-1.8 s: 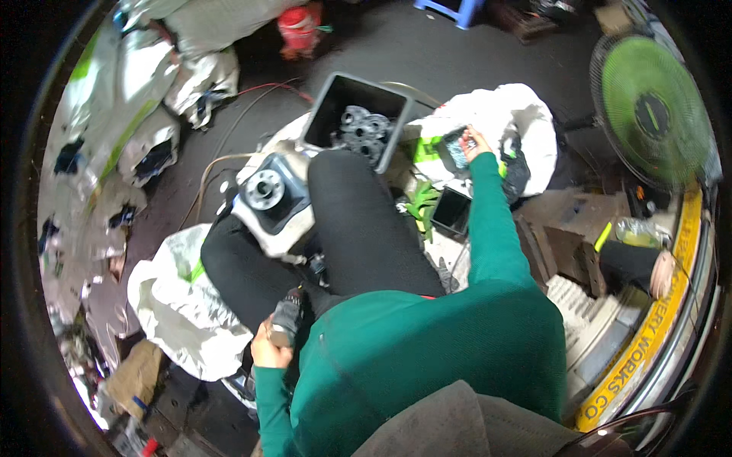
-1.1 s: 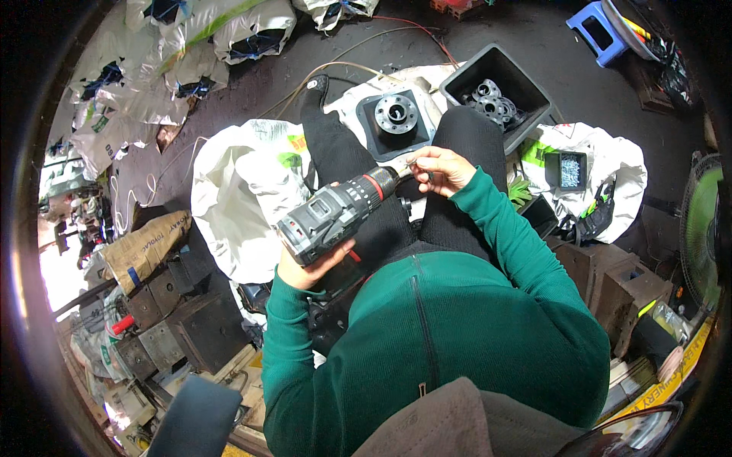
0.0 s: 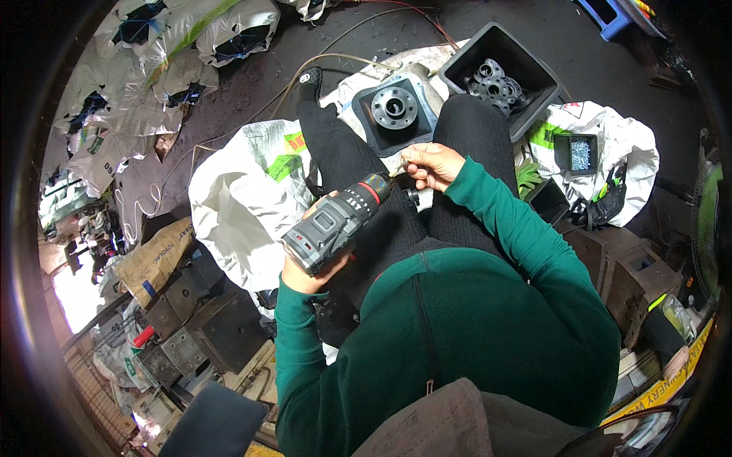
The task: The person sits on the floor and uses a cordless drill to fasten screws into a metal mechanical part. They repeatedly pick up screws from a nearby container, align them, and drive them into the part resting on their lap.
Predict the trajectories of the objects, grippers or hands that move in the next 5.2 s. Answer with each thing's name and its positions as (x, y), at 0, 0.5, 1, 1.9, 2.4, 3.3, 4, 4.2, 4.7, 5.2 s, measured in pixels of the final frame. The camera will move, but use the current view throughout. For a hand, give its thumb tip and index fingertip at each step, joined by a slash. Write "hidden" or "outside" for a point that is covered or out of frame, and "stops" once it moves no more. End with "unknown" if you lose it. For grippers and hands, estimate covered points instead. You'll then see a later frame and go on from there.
grey cordless drill: (334, 224) (339, 226) (319, 150) (316, 123) (312, 130) (325, 111) (332, 105) (334, 104) (339, 105) (388, 245)
round metal flange with holes: (395, 107) (395, 107) (394, 109) (387, 108) (384, 112) (379, 111) (380, 111) stops
left hand: (346, 243)/(338, 201) (342, 239)/(348, 212) (337, 173)/(319, 147) (334, 149)/(321, 129) (329, 156)/(320, 136) (334, 135)/(329, 115) (339, 130)/(337, 114) (340, 129)/(339, 113) (349, 127)/(344, 105) (385, 257)/(387, 218)
right hand: (406, 151)/(405, 161) (404, 153)/(405, 162) (423, 98)/(413, 96) (400, 96)/(404, 105) (398, 102)/(402, 109) (391, 99)/(397, 109) (392, 101)/(401, 110) (394, 105)/(406, 109) (398, 107)/(410, 109) (394, 103)/(409, 107)

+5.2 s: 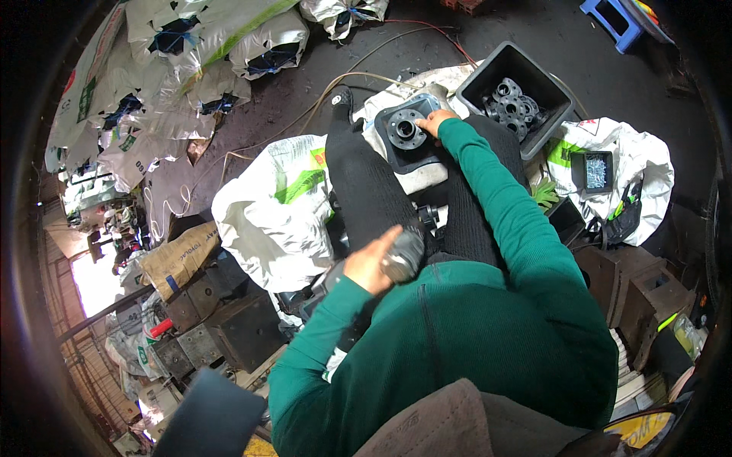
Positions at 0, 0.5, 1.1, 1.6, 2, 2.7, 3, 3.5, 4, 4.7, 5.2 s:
grey cordless drill: (400, 256) (419, 247) stops
black square horn housing: (408, 141) (418, 122) (413, 120) (412, 119) (412, 120) (424, 106) (420, 110) (413, 114) (419, 112) (418, 138) (418, 131)
round metal flange with holes: (406, 129) (413, 128) (403, 128) (404, 126) (410, 122) (424, 117) (426, 124) (416, 127) stops
left hand: (397, 266)/(401, 230) (405, 127)/(400, 122) (396, 125)/(391, 123) (403, 127)/(391, 103) (407, 120)/(392, 116) (418, 122)/(405, 118) (419, 126)/(409, 121) (409, 126)/(401, 119) (414, 126)/(408, 121) (407, 130)/(395, 115) (430, 149)/(403, 107)
right hand: (413, 122)/(429, 126) (418, 120)/(431, 124) (404, 118)/(417, 128) (411, 114)/(422, 122) (415, 124)/(418, 122) (426, 121)/(431, 121) (430, 126)/(434, 125) (420, 126)/(426, 120) (422, 126)/(427, 125) (443, 110)/(444, 106) (443, 125)/(443, 120)

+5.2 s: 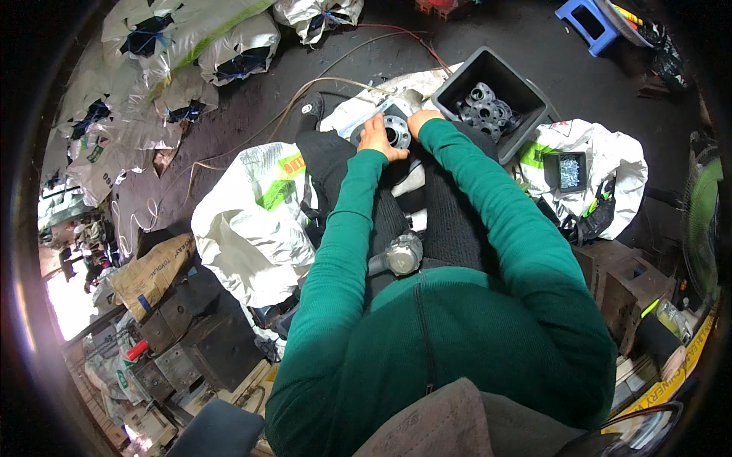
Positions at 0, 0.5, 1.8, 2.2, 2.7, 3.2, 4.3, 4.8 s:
grey cordless drill: (400, 255) (400, 255) (403, 260) (352, 252) (355, 237) (349, 234) (346, 220) (336, 214)
handful of small silver screws: hidden hidden (444, 163) (430, 182) (416, 187) (414, 191) (412, 187) (416, 181)
left hand: (406, 155)/(378, 113) (403, 160)/(383, 115) (392, 277)/(396, 235) (370, 270)/(351, 222) (374, 257)/(359, 222) (367, 257)/(357, 223) (360, 243)/(354, 204) (353, 238)/(344, 204)
right hand: (418, 131)/(418, 126) (418, 129)/(417, 127) (444, 146)/(434, 138) (425, 161)/(416, 159) (412, 163)/(400, 167) (409, 169)/(402, 173) (406, 164)/(402, 168) (412, 157)/(400, 160)

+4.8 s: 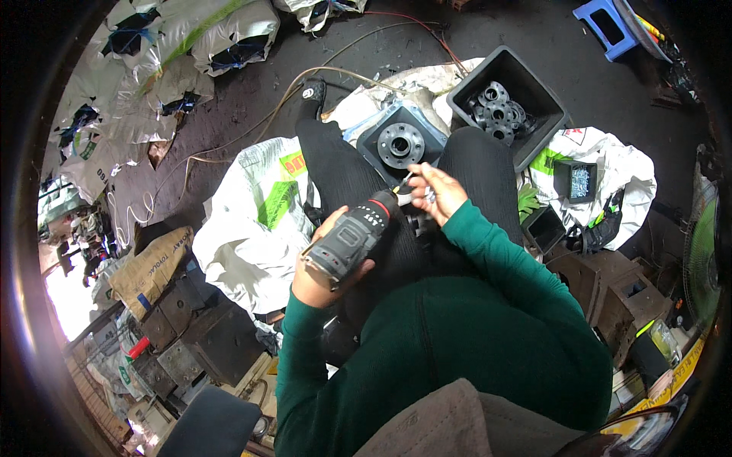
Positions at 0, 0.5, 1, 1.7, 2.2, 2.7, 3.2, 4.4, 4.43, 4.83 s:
grey cordless drill: (349, 240) (326, 214) (341, 172) (363, 143) (367, 138) (369, 134) (366, 236) (348, 253) (347, 247) (351, 211)
black square horn housing: (400, 149) (396, 150) (396, 145) (395, 129) (397, 131) (395, 131) (403, 147) stops
handful of small silver screws: (429, 194) hidden hidden hidden hidden hidden (434, 176) (422, 206) stops
left hand: (366, 262)/(357, 227) (351, 237)/(330, 200) (364, 191)/(341, 156) (384, 164)/(363, 140) (381, 163)/(369, 138) (386, 158)/(371, 133) (391, 263)/(375, 228) (372, 278)/(355, 249) (372, 276)/(354, 246) (373, 236)/(355, 208)
right hand: (426, 168)/(412, 170) (403, 118)/(403, 127) (408, 120)/(411, 133) (403, 122)/(409, 139) (403, 124)/(407, 138) (402, 122)/(407, 137) (436, 162)/(421, 148) (415, 189)/(404, 181) stops

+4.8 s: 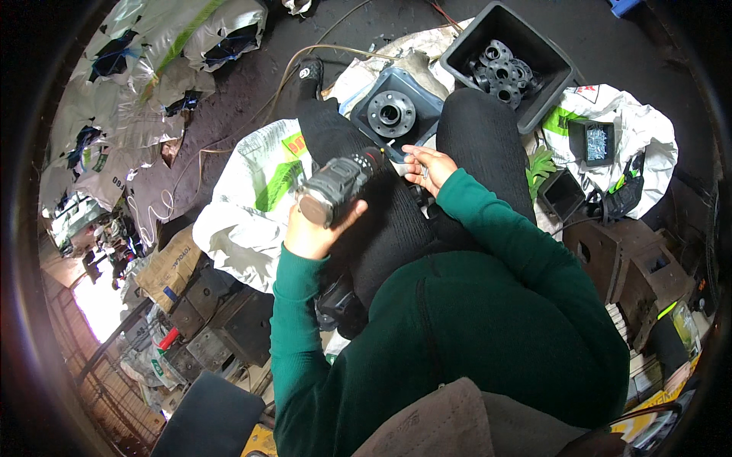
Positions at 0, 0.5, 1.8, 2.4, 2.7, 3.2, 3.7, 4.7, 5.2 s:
grey cordless drill: (337, 186) (342, 160) (352, 197) (343, 202) (348, 208) (370, 212) (355, 150) (366, 129) (409, 264)
black square horn housing: (395, 112) (396, 110) (397, 112) (397, 112) (397, 112) (397, 112) (399, 107) (398, 104) (381, 107)
round metal flange with holes: (390, 114) (390, 116) (391, 113) (391, 113) (391, 113) (391, 113) (386, 113) (388, 114) (395, 87)
left hand: (362, 209)/(343, 182) (369, 175)/(349, 151) (381, 221)/(364, 193) (376, 234)/(358, 210) (380, 237)/(363, 215) (385, 233)/(373, 195) (379, 169)/(368, 140) (380, 145)/(371, 127) (396, 280)/(391, 245)
right hand: (415, 151)/(403, 149) (404, 132)/(401, 138) (427, 141)/(404, 149) (411, 159)/(396, 159) (416, 149)/(404, 149) (412, 144)/(403, 146) (405, 135)/(399, 136) (394, 132)/(393, 136) (404, 104)/(414, 117)

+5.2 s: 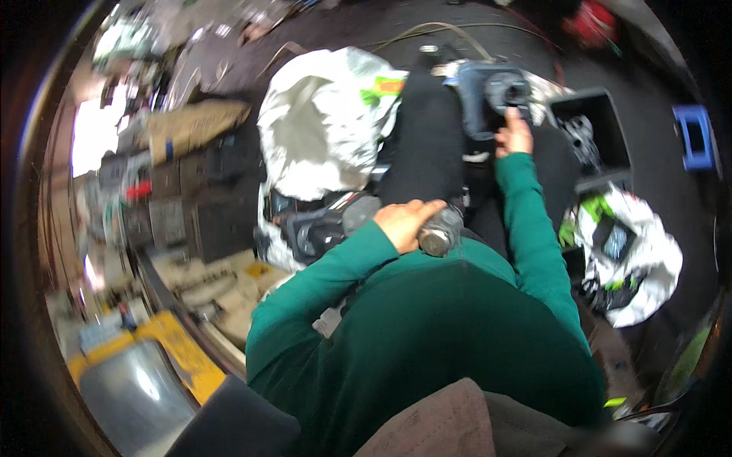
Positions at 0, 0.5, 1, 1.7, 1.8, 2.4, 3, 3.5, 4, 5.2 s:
grey cordless drill: (436, 231) (424, 238) (416, 219) (416, 219) (416, 219) (416, 219) (416, 219) (424, 227) (434, 230) (426, 149)
black square horn housing: (489, 98) (302, 205) (346, 193) hidden hidden hidden hidden hidden hidden hidden
round metal flange with holes: (509, 93) (313, 227) hidden hidden hidden hidden hidden hidden hidden hidden
black square horn housing: hidden hidden hidden hidden (308, 161) (477, 84) (488, 115) stops
round metal flange with holes: hidden hidden hidden hidden hidden hidden (561, 146) (538, 95) (488, 108) (501, 107)
white woven sack with green label: (326, 123) (326, 123) (326, 123) (328, 114) (332, 105) stops
left hand: (424, 233)/(443, 198) (423, 247)/(423, 239) (359, 121)/(359, 120) (319, 119)/(319, 121) (287, 136)/(289, 139) (454, 37)/(448, 38) (474, 108)/(472, 92) (413, 256)/(430, 203) (404, 239)/(428, 204) (440, 176)/(448, 133)
right hand: (509, 108)/(507, 123) (328, 212)/(329, 202) (428, 141)/(423, 145) (478, 155)/(469, 161) (475, 155)/(465, 161) (591, 157)/(592, 156) (554, 148)/(558, 149) (546, 106)/(548, 102) (496, 114)/(494, 108) (517, 134)/(494, 123)

